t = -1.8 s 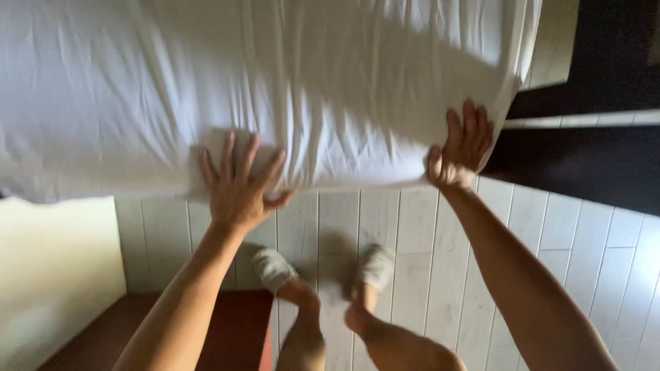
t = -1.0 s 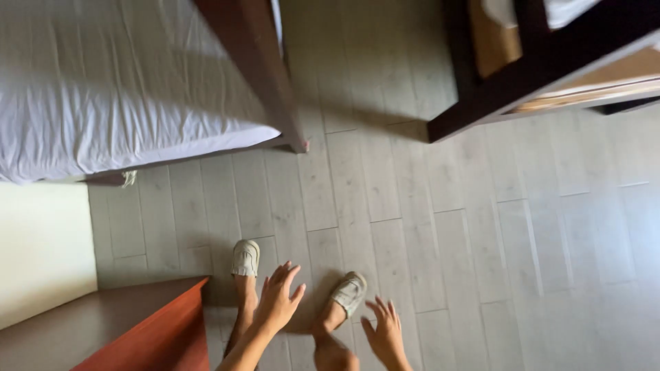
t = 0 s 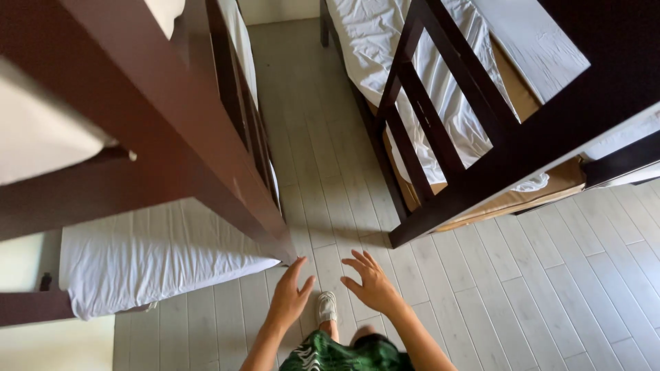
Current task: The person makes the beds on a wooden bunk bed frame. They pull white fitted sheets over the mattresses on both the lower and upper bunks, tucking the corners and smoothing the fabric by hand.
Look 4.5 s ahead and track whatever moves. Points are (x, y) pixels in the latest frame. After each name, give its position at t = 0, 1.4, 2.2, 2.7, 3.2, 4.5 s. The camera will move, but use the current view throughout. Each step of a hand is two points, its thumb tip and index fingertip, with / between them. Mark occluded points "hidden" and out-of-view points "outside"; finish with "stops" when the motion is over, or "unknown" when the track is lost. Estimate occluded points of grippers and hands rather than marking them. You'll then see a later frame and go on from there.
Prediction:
left hand: (315, 277)/(304, 257) (312, 93)/(300, 96) (302, 59)/(292, 64) (306, 38)/(296, 44) (295, 19)/(286, 26) (307, 48)/(302, 54)
right hand: (343, 280)/(344, 260) (344, 65)/(341, 65) (337, 24)/(333, 27) (336, 1)/(335, 4) outside (312, 27)/(307, 30)

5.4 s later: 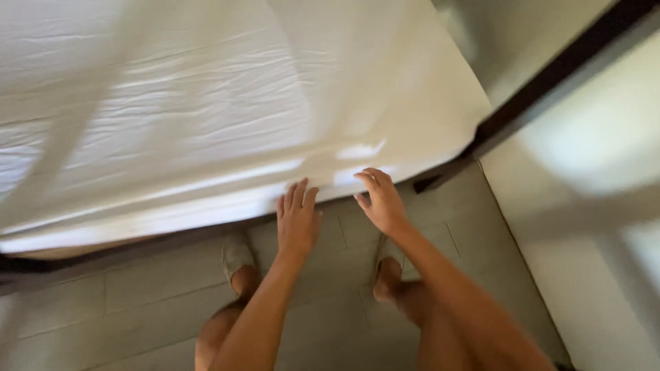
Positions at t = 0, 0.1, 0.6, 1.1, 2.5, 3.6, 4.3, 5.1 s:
white fitted sheet: (217, 103) (230, 111) (228, 115) (238, 121) (245, 123) (216, 119) (240, 127) (243, 128)
left hand: (320, 213)/(314, 187) (316, 211)/(309, 182) (309, 212)/(305, 211) (312, 218)/(313, 204) (321, 226)/(327, 206) (327, 212)/(329, 200) (323, 215)/(326, 202) (319, 216)/(324, 199)
right hand: (355, 196)/(355, 179) (357, 197)/(359, 169) (358, 200)/(361, 200) (389, 194)/(401, 187) (386, 185)/(378, 188) (406, 186)/(409, 179) (382, 205)/(378, 185) (374, 204)/(366, 189)

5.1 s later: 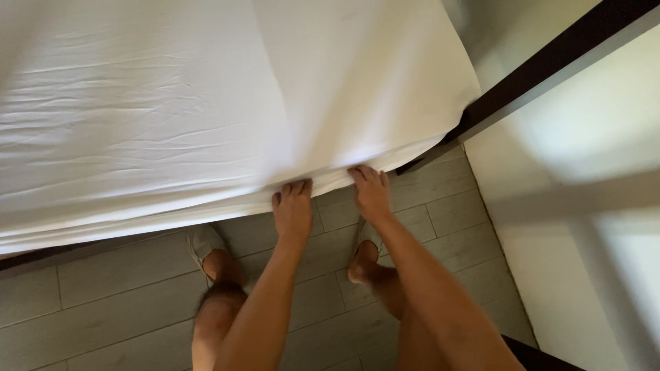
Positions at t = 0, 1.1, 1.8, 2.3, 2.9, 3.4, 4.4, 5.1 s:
white fitted sheet: (217, 103) (224, 106) (217, 101) (211, 111) (213, 112) (210, 110) (237, 103) (252, 95)
left hand: (301, 200)/(307, 182) (309, 200)/(313, 191) (307, 201)/(312, 184) (309, 201)/(311, 185) (325, 202)/(308, 180) (319, 212)/(306, 180) (337, 196)/(306, 168) (333, 205)/(304, 176)
right hand: (359, 186)/(351, 171) (365, 191)/(354, 180) (364, 191)/(353, 179) (360, 192)/(353, 177) (339, 199)/(350, 165) (330, 193)/(344, 155) (346, 186)/(364, 154) (409, 152)/(404, 157)

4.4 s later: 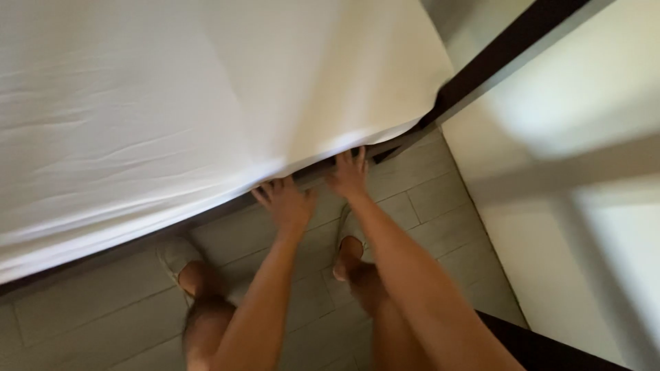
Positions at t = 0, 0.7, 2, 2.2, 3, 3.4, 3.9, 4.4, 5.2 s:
white fitted sheet: (196, 103) (211, 93) (187, 88) (182, 87) (183, 88) (183, 90) (167, 88) (162, 86) (131, 82)
left hand: (314, 189)/(279, 164) (311, 199)/(278, 173) (317, 200)/(282, 174) (317, 200)/(281, 173) (319, 201)/(284, 173) (321, 198)/(288, 171) (302, 201)/(281, 168) (301, 188)/(274, 161) (258, 208)/(233, 179)
right hand: (324, 177)/(338, 142) (384, 135)/(379, 141) (414, 122)/(393, 128) (413, 116)/(395, 133) (425, 120)/(410, 125) (303, 180)/(306, 159) (320, 181)/(314, 154) (329, 191)/(330, 147) (317, 180)/(326, 146)

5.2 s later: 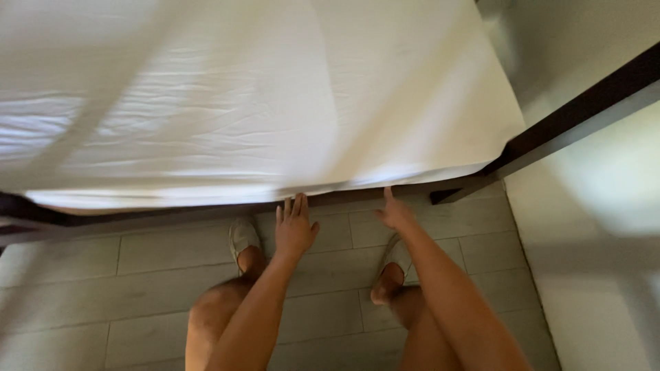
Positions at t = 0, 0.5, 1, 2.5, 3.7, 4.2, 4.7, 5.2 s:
white fitted sheet: (247, 98) (250, 100) (257, 101) (226, 109) (236, 105) (255, 105) (238, 122) (238, 122)
left hand: (317, 224)/(303, 194) (307, 223)/(304, 197) (334, 215)/(306, 189) (263, 203)/(295, 181) (197, 200)/(223, 198) (206, 212)/(235, 205) (185, 211)/(189, 210) (190, 265)/(187, 266)
right hand: (374, 213)/(390, 183) (371, 203)/(389, 180) (370, 198)/(391, 182) (429, 171)/(402, 177) (389, 179)/(374, 190) (384, 173)/(389, 184) (334, 192)/(329, 186) (231, 283)/(228, 265)

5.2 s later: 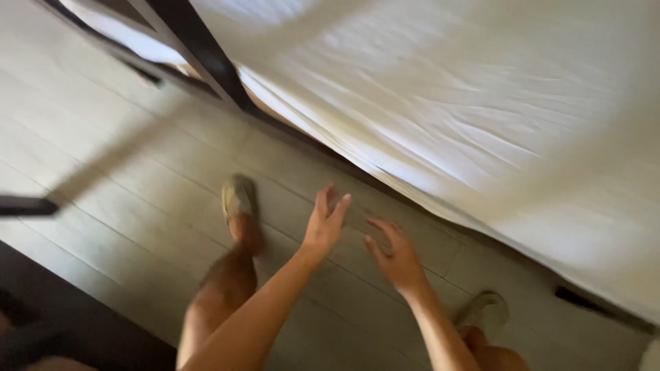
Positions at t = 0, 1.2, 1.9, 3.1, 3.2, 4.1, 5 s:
white fitted sheet: (443, 108) (443, 108) (443, 108) (430, 70) stops
left hand: (345, 195)/(332, 190) (304, 122)/(305, 121) (272, 88)/(277, 99) (283, 80)/(292, 88) (284, 80)/(290, 85) (281, 78)/(291, 81) (282, 82)/(286, 82)
right hand: (370, 235)/(371, 217) (371, 185)/(370, 181) (356, 154)/(356, 151) (361, 137)/(353, 138) (361, 138)/(354, 138) (359, 137)/(359, 138) (352, 134)/(349, 134)

